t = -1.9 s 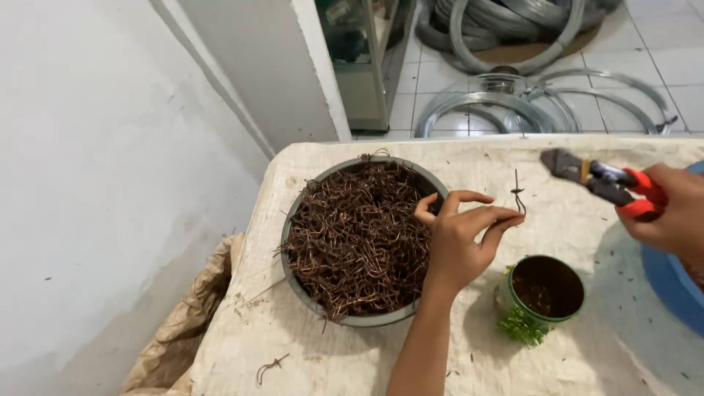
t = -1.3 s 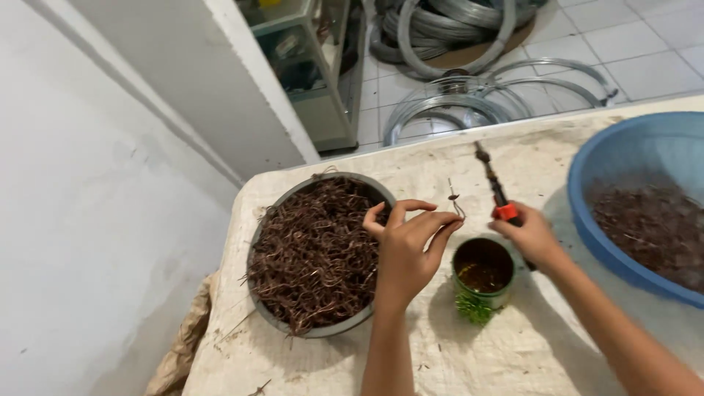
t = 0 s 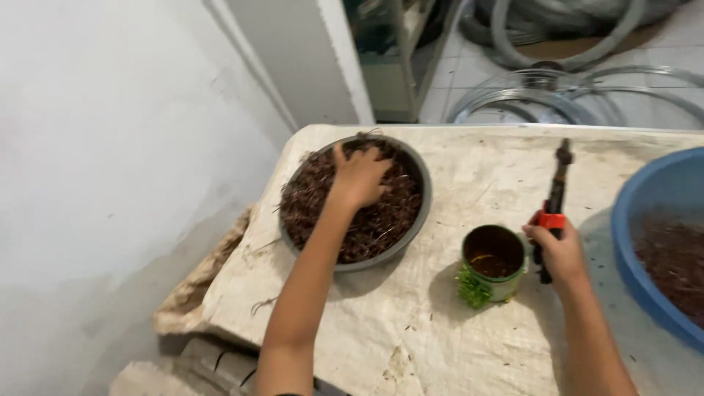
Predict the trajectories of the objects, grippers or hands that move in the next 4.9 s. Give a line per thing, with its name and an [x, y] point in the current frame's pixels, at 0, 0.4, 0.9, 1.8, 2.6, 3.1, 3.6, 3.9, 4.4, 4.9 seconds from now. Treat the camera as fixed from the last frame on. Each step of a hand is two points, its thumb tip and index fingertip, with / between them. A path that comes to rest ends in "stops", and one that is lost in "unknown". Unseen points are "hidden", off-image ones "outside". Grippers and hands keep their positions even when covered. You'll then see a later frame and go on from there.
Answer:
red and black wire cutters: [554, 205] [543, 202] [543, 204] [546, 210] [533, 215] [539, 215] [552, 210] [547, 213] [539, 222] [536, 213]
bent rusty wire piece: hidden hidden hidden [474, 163] [476, 162] [487, 166] [521, 156] [516, 161] [487, 170] [483, 171]
left hand: [386, 192]/[386, 171] [400, 200]/[394, 191] [401, 171]/[399, 168] [470, 167]/[468, 158] [471, 168]/[467, 159] [473, 171]/[471, 158] [466, 167]/[458, 146] [457, 160]/[448, 138] [456, 165]/[455, 161] [453, 164]/[452, 162]
right hand: [523, 227]/[531, 223] [517, 227]/[526, 225] [517, 229]/[525, 226] [520, 230]/[527, 215] [532, 245]/[543, 213] [552, 248]/[555, 213] [547, 244]/[548, 221] [541, 250]/[540, 225] [547, 261]/[543, 230] [541, 249]/[547, 210]

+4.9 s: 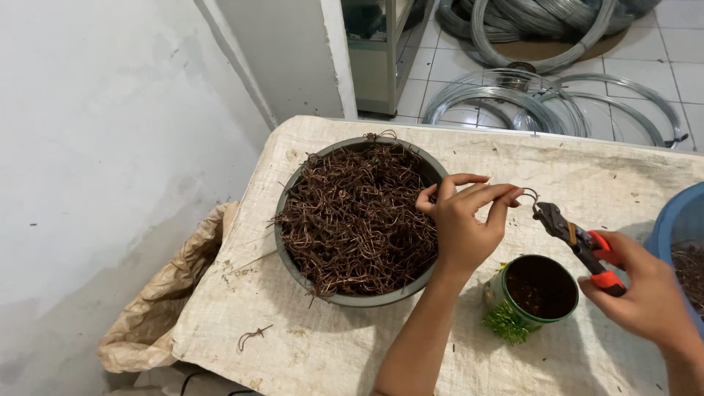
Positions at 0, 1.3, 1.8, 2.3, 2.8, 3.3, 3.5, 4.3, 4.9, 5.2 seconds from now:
red and black wire cutters: [579, 242] [578, 237] [577, 235] [584, 239] [584, 235] [568, 236] [563, 237] [603, 229] [561, 198] [572, 235]
bent rusty wire piece: [533, 197] [530, 200] [525, 199] [534, 201] [531, 199] [523, 197] [521, 200] [523, 197] [703, 261] hidden
left hand: [517, 194]/[514, 190] [506, 193]/[512, 188] [503, 191]/[510, 186] [506, 191]/[516, 188] [507, 191]/[515, 185] [499, 189]/[508, 182] [500, 190]/[505, 181] [504, 186]/[503, 184] [693, 233]/[702, 228] outside
right hand: [585, 282]/[590, 239] [595, 277]/[594, 226] [602, 276]/[601, 223] [603, 275]/[601, 225] [600, 266]/[611, 218] [593, 269]/[604, 238] [590, 263]/[609, 249] [574, 251]/[583, 240] [535, 257]/[545, 246] [540, 253]/[553, 245]

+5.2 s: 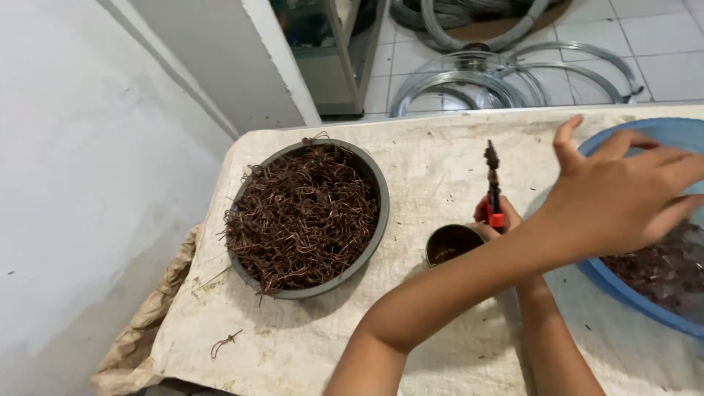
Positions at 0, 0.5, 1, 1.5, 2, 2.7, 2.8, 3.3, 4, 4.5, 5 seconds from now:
red and black wire cutters: [495, 198] [504, 195] [496, 199] [495, 199] [497, 202] [496, 196] [496, 201] [497, 201] [503, 191] [496, 176] [496, 170]
bent rusty wire piece: hidden hidden hidden hidden [385, 200] [439, 175] [438, 174] [434, 175] [427, 164] [413, 161] [421, 163]
left hand: [690, 198]/outside [370, 177]/[366, 167] [343, 212]/[341, 199] [346, 210]/[345, 204] [385, 190]/[378, 180] [430, 170]/[422, 160] [430, 170]/[423, 160] [429, 171]/[422, 160] [426, 170]/[418, 161] [416, 169]/[405, 162] [417, 166]/[410, 160]
right hand: [471, 220]/[482, 210] [481, 221]/[488, 206] [481, 225]/[479, 209] [480, 227]/[478, 212] [481, 227]/[481, 212] [505, 235]/[514, 196] [506, 237]/[514, 199] [505, 241]/[512, 202] [521, 229]/[529, 192] [530, 208]/[529, 165] [530, 193]/[536, 172]

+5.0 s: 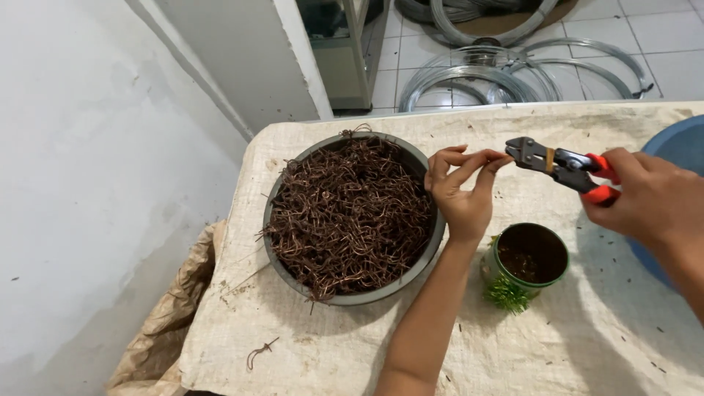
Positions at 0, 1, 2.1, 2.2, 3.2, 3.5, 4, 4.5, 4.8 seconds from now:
red and black wire cutters: [561, 166] [570, 171] [591, 158] [579, 172] [586, 170] [590, 169] [591, 169] stops
bent rusty wire piece: [510, 156] [535, 164] hidden hidden hidden hidden hidden hidden hidden
left hand: [504, 160]/[497, 153] [523, 163]/[512, 151] [700, 139]/[700, 107] [636, 140]/[633, 118] [405, 181]/[408, 187] [425, 159]/[414, 159] [394, 157]/[390, 163] [377, 151]/[387, 146] [376, 146]/[382, 142]
right hand: [601, 190]/[609, 168] [544, 192]/[549, 183] [559, 198]/[560, 198] [553, 194]/[553, 193] [551, 195]/[553, 191] [555, 194]/[556, 190] stops

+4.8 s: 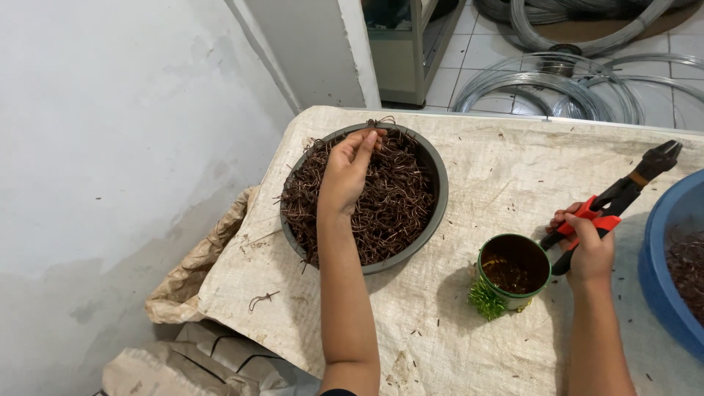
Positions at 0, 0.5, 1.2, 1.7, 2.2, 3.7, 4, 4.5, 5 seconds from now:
left hand: [374, 136]/[384, 134] [363, 131]/[376, 130] [359, 134]/[366, 131] [360, 134]/[369, 132] [377, 145]/[375, 128] [392, 162]/[395, 149] [394, 158]/[392, 153] [378, 158]/[378, 147] [389, 163]/[398, 161]

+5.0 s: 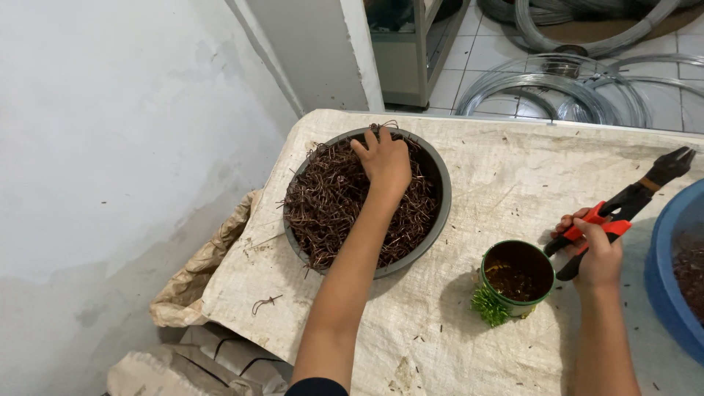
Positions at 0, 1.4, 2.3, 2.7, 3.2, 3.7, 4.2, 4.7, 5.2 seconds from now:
red and black wire cutters: [623, 206] [623, 205] [590, 209] [580, 228] [577, 234] [593, 238] [578, 239] [598, 215] [592, 190]
bent rusty wire piece: hidden hidden [513, 168] [523, 189] [522, 198] [553, 212] [518, 201] [542, 204] hidden
left hand: [394, 167]/[402, 165] [384, 158]/[393, 154] [494, 177]/[496, 175] [505, 194]/[505, 188] [503, 202]/[507, 200] [512, 211]/[518, 208] [505, 199]/[508, 195] [522, 213]/[525, 201] outside
right hand: [579, 222]/[578, 217] [578, 224]/[579, 218] [574, 248]/[601, 218] [574, 267]/[597, 235] [554, 272]/[602, 225] [582, 259]/[604, 246] [579, 270]/[593, 257] [563, 223]/[575, 223] [547, 230]/[564, 223]

